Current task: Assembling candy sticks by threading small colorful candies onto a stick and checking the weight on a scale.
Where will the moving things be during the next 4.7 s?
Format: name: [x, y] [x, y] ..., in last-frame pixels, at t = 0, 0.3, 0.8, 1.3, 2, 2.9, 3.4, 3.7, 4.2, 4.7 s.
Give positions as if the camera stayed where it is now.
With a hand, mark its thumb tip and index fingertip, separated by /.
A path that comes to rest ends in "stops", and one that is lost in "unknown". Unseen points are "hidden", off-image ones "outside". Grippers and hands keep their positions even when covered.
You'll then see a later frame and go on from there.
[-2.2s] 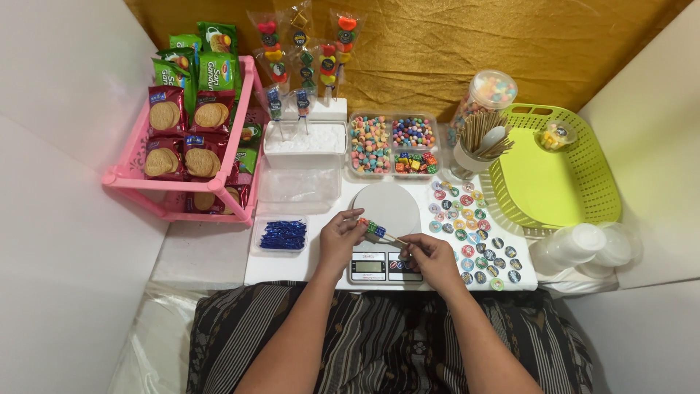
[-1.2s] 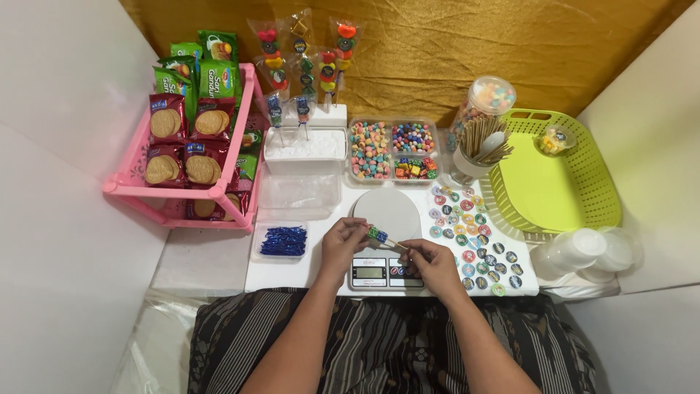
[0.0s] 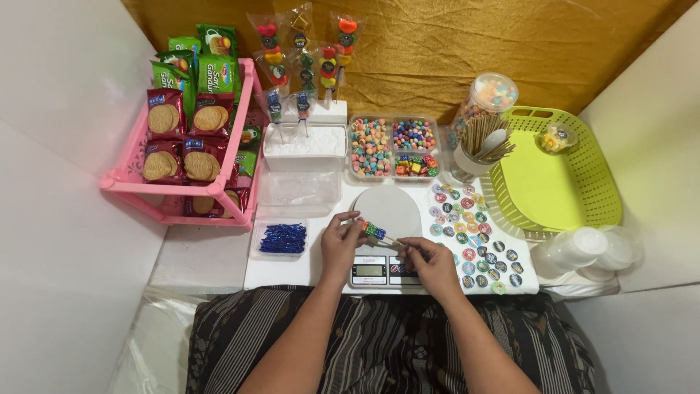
wooden skewer with green and blue candies: [383, 235] [382, 235] [382, 237] [387, 233] [394, 225] stops
orange cube candy: [363, 225] [362, 225] [363, 226] [366, 221] [376, 211] stops
clear plastic candy bag: hidden hidden hidden hidden hidden hidden [317, 187] [311, 182] [381, 228] [404, 219]
left hand: [361, 220]/[359, 214] [365, 226]/[360, 213] [366, 226]/[358, 212] [354, 215]/[358, 211] [353, 217]/[349, 206] [342, 197]/[331, 192] [332, 196]/[335, 181] [309, 191]/[303, 170] [384, 245]/[388, 216] [389, 255]/[389, 268]
right hand: [410, 252]/[399, 242] [410, 252]/[399, 243] [409, 253]/[399, 243] [413, 250]/[402, 240] [418, 245]/[408, 236] [414, 242]/[413, 228] [413, 242]/[412, 229] [417, 240]/[413, 227] [394, 249]/[396, 221] [440, 234]/[434, 216]

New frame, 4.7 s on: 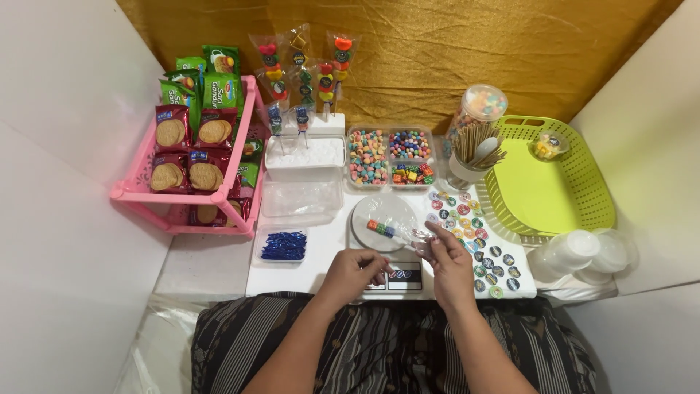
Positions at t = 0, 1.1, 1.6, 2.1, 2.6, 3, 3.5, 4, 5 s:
wooden skewer with green and blue candies: [392, 233] [392, 233] [392, 233] [393, 235] [396, 234] [397, 232] [385, 240] [380, 239] [374, 243]
orange cube candy: [372, 224] [372, 224] [372, 224] [373, 226] [378, 224] [377, 225] [363, 235] [356, 235] [350, 240]
clear plastic candy bag: [400, 228] [375, 249] [372, 241] [340, 228] [341, 226] [345, 229] [371, 244] [374, 246] [381, 252]
left hand: [385, 262]/[386, 275] [371, 242]/[366, 250] [367, 242]/[362, 241] [341, 229]/[337, 231] [341, 229]/[337, 231] [347, 232]/[342, 230] [369, 245]/[364, 236] [369, 246]/[364, 237] [380, 248]/[378, 249]
right hand: [435, 241]/[429, 223] [402, 253]/[397, 255] [411, 248]/[402, 254] [423, 251]/[421, 243] [428, 250]/[424, 246] [429, 247]/[424, 242] [417, 250]/[413, 246] [423, 249]/[418, 242] [416, 253]/[412, 245]

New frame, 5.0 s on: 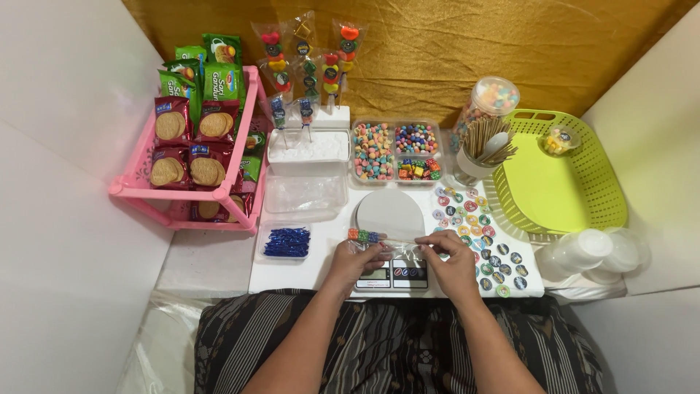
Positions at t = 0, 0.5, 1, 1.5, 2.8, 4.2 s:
wooden skewer with green and blue candies: [377, 239] [380, 238] [382, 241] [390, 228] stops
orange cube candy: [353, 234] [356, 233] [363, 227] [369, 222] stops
clear plastic candy bag: [385, 247] [387, 244] [392, 246] [396, 228] stops
blue twist tie: hidden hidden hidden hidden [329, 228] [397, 262]
left hand: [384, 243]/[382, 244] [387, 246]/[378, 230] [369, 235]/[373, 226] [302, 235]/[303, 228] [339, 233]/[339, 209] [394, 274]/[394, 270]
right hand: [421, 248]/[417, 241] [422, 249]/[420, 240] [424, 247]/[423, 239] [432, 243]/[431, 233] [431, 240]/[427, 226] [405, 255]/[404, 253]

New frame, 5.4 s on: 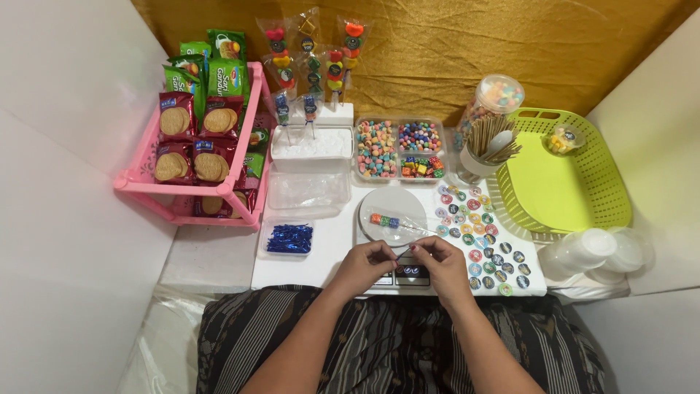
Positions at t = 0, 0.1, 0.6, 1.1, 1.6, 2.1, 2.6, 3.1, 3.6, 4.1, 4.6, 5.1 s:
left hand: [393, 267]/[394, 262] [391, 268]/[393, 263] [388, 269]/[391, 262] [389, 260]/[388, 255] [389, 262]/[390, 259] [390, 257]/[389, 260] [386, 254]/[387, 250] [394, 258]/[395, 256] [398, 262]/[397, 260] [404, 269]/[404, 267] [405, 271]/[404, 269] [400, 273]/[400, 270]
right hand: [411, 247]/[411, 245] [414, 249]/[414, 248] [422, 246]/[422, 245] [426, 244]/[426, 232] [400, 250]/[397, 251] [402, 269]/[395, 267] [396, 257]/[397, 244] [399, 255]/[400, 252] [408, 252]/[409, 252] [421, 247]/[423, 246] [425, 245]/[427, 245] [446, 235]/[446, 230]

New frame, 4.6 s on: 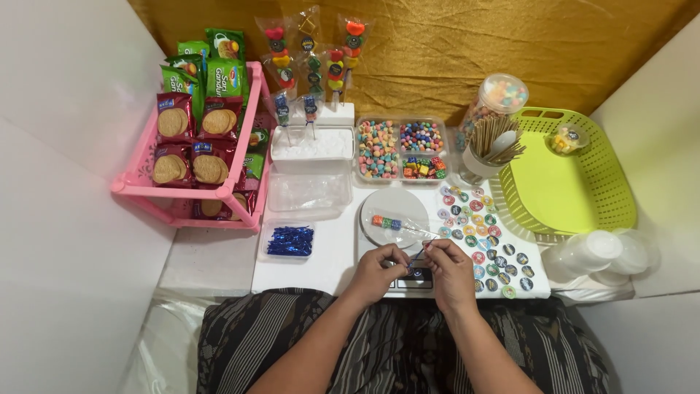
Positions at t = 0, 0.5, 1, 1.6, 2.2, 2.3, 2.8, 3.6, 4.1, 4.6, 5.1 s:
wooden skewer with green and blue candies: [398, 225] [398, 225] [399, 224] [419, 214] [401, 217] [386, 225] [371, 234] [389, 246] stops
orange cube candy: [377, 220] [377, 220] [378, 219] [399, 205] [380, 205] [364, 215] [351, 222] [372, 231] stops
clear plastic candy bag: [404, 227] [404, 227] [404, 226] [423, 216] [403, 224] [391, 231] [378, 239] [388, 244] stops
blue twist tie: [417, 255] [410, 252] [368, 212] [373, 213] [367, 215] [374, 214] [378, 219] stops
left hand: [406, 272]/[405, 270] [401, 274]/[401, 272] [366, 236]/[364, 234] [364, 237]/[364, 235] [380, 235]/[379, 229] [383, 236]/[378, 230] [380, 239]/[375, 232] [398, 253]/[390, 252] stops
right hand: [426, 246]/[428, 246] [448, 236]/[447, 230] [438, 231]/[439, 224] [457, 232]/[457, 225] [440, 239]/[439, 230] [425, 243]/[425, 237] [406, 254]/[409, 237] [408, 256]/[410, 240] [407, 256]/[408, 242] stops

